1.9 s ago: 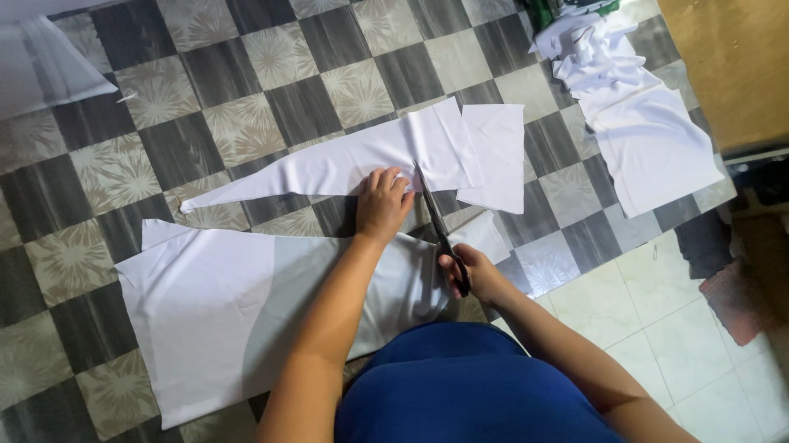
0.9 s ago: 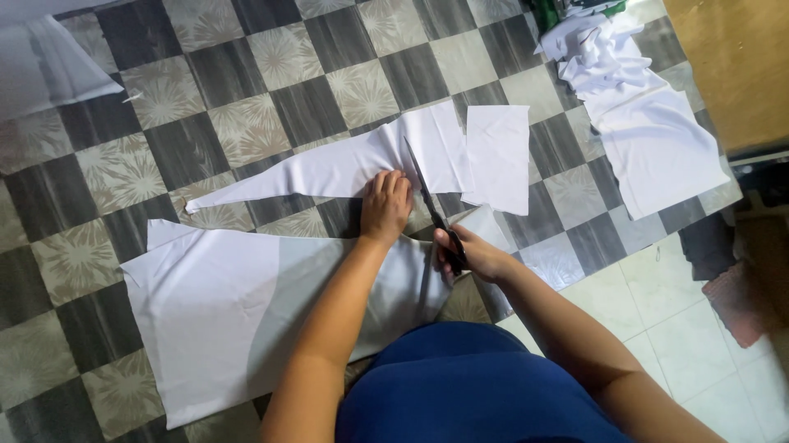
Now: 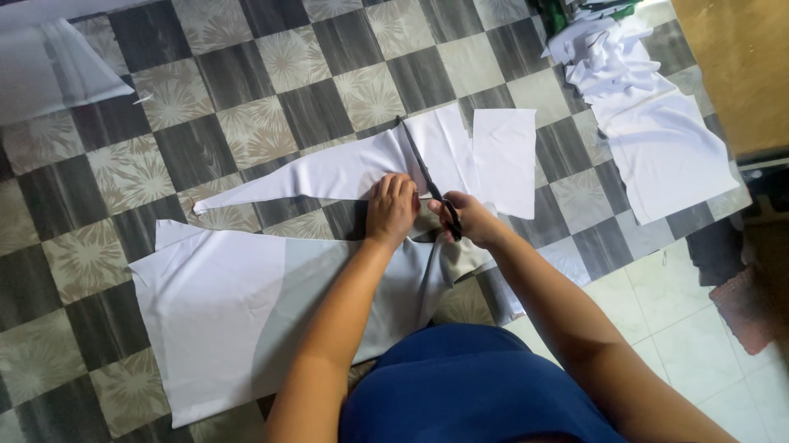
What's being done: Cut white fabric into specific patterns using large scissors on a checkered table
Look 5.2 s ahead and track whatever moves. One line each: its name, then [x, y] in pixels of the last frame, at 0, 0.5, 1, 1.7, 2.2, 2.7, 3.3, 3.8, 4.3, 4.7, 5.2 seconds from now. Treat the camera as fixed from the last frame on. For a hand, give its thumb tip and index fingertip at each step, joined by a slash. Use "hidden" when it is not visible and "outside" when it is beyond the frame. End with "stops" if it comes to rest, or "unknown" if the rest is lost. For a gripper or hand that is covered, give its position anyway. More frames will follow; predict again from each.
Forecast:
large black scissors: [435, 192] [476, 223] [435, 269] [402, 245] [380, 209] [500, 221] [717, 219] outside [697, 217] [659, 240] [699, 220]
pale grey and white sleeve fabric: [287, 315] [287, 315] [287, 315] [287, 315] [287, 315] [287, 315] [287, 315] [287, 315] [287, 315] [328, 304] [437, 286]
tapered white fabric strip: [366, 164] [377, 166] [378, 164] [376, 164] [385, 161] [406, 156] [500, 134] [656, 33] hidden hidden hidden
rectangular white fabric piece: [505, 161] [505, 161] [505, 161] [505, 161] [505, 161] [505, 161] [531, 171] [664, 50] hidden hidden hidden
left hand: [417, 195]/[412, 192] [421, 184]/[421, 165] [345, 194]/[341, 191] [344, 190]/[341, 191] [349, 192]/[346, 193] [379, 163]/[375, 152] [534, 158]/[525, 116] [653, 50]/outside [479, 195]/[480, 183] [493, 240]/[491, 235] [601, 232]/[608, 210]
right hand: [425, 202]/[437, 213] [473, 243]/[477, 252] [439, 276]/[446, 290] [400, 257]/[413, 265] [377, 217]/[391, 232] [477, 243]/[479, 241] [634, 248]/[626, 251] [727, 248]/[715, 254] [631, 255]/[633, 240] [603, 260]/[604, 241] [642, 243]/[656, 231]

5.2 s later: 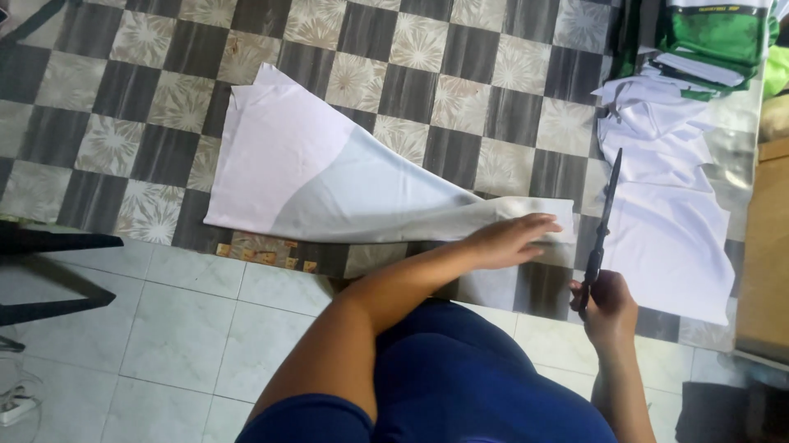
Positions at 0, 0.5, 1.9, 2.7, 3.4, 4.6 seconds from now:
large black scissors: [599, 244] [460, 226] [591, 249] stops
pale grey and white sleeve fabric: [351, 185] [362, 185] [351, 193] [338, 186] [384, 42] [343, 146]
left hand: [534, 250]/[550, 230] [236, 224]/[240, 210] [216, 229]/[220, 220] [203, 193]/[204, 194] [102, 0]/outside [205, 169]/[205, 168]
right hand: [564, 279]/[587, 281] [459, 267]/[476, 251] [576, 284]/[599, 284] [504, 219]/[500, 212] [648, 92]/[643, 97] [535, 187]/[562, 175]

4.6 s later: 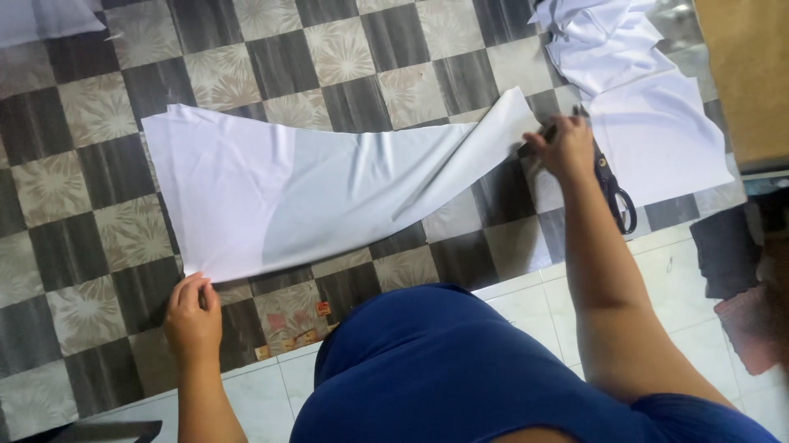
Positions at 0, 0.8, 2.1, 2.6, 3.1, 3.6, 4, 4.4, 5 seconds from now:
pale grey and white sleeve fabric: [323, 187] [322, 186] [343, 203] [358, 202] [360, 201] [355, 200] [355, 200] [356, 199] [346, 195]
left hand: [206, 285]/[207, 284] [202, 284]/[203, 283] [212, 296]/[209, 296] [211, 150]/[215, 138] [207, 137]/[204, 134] [203, 131]/[205, 122] [201, 131]/[198, 126] [198, 128]/[192, 124] [218, 132]/[206, 110]
right hand: [527, 138]/[548, 115] [538, 141]/[538, 135] [546, 203]/[543, 194] [525, 131]/[519, 123] [520, 127]/[519, 124] [520, 122]/[519, 122] [520, 122]/[517, 121] [521, 121]/[519, 121] [549, 134]/[545, 125]

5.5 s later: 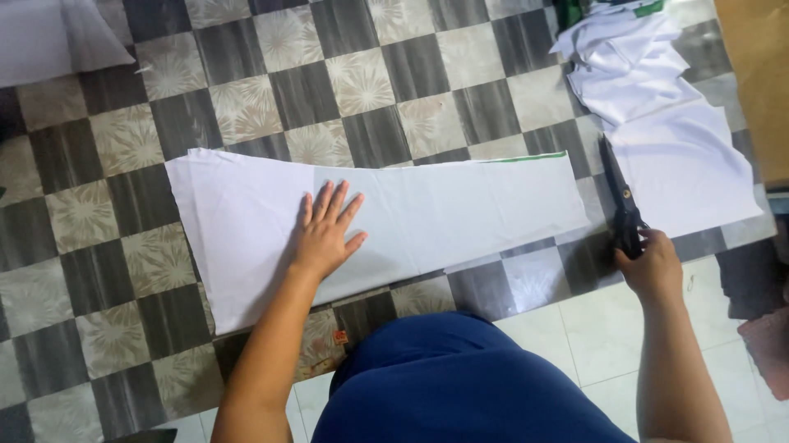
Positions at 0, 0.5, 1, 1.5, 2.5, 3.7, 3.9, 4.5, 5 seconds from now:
large black scissors: [625, 207] [639, 247] [355, 424] [269, 414] [273, 391] [254, 352] [261, 347] [259, 342] [254, 339]
left hand: [366, 233]/[361, 195] [270, 300]/[257, 261] [225, 339]/[225, 322] [208, 341]/[205, 339] [198, 347]/[195, 346] [193, 345]/[190, 345] stops
right hand: [620, 250]/[643, 234] [621, 285]/[614, 286] outside outside [257, 415]/[270, 414] [242, 374]/[252, 382] [248, 369]/[257, 376] [237, 365]/[246, 369] [232, 363]/[241, 368]

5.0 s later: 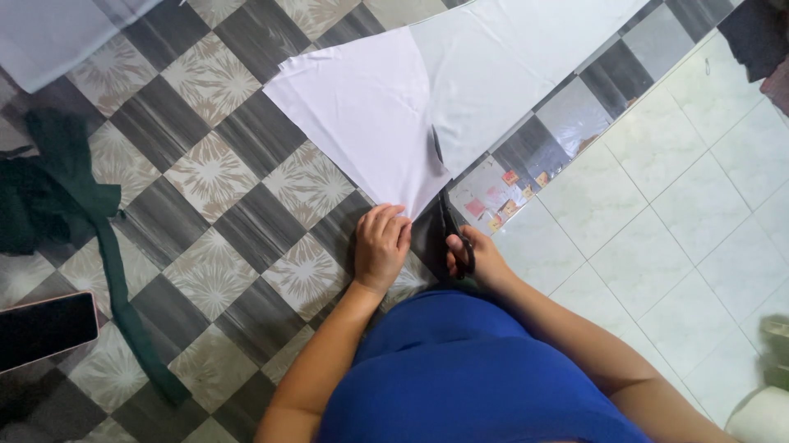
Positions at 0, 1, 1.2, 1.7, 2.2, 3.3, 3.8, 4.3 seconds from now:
large black scissors: [448, 212] [439, 177] [436, 177] [438, 168] [437, 153] [457, 128] [461, 122] [461, 106]
right hand: [445, 236]/[447, 244] [438, 200]/[437, 213] [434, 201]/[434, 214] [439, 184]/[435, 202] [435, 164]/[434, 183] [455, 140]/[464, 159] [459, 138]/[470, 154] [460, 122]/[472, 138]

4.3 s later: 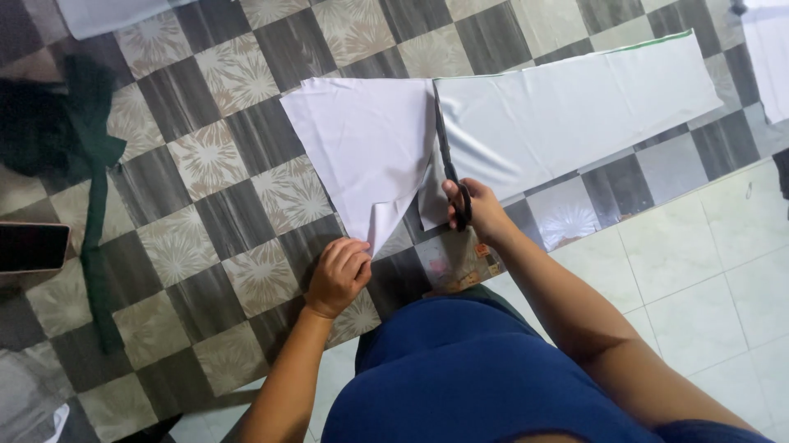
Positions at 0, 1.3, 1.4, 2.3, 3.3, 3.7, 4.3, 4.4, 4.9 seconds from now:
large black scissors: [449, 166] [507, 176] [504, 185] [462, 295] [433, 299] [411, 289] [405, 285] [400, 283] [384, 255]
triangular white fabric offcut: hidden [358, 180] [335, 193] [318, 220] [310, 215] [301, 220] [297, 220] stops
left hand: [371, 258]/[368, 259] [321, 286]/[319, 287] [272, 303]/[265, 299] [300, 308]/[299, 297] [372, 249]/[365, 249] [365, 252]/[361, 252] stops
right hand: [442, 182]/[451, 198] [527, 216]/[530, 194] [529, 225]/[527, 202] [480, 315]/[490, 314] [444, 322]/[456, 323] [410, 314]/[422, 310] [406, 320]/[429, 313] [402, 308]/[421, 307] [395, 279]/[412, 278]

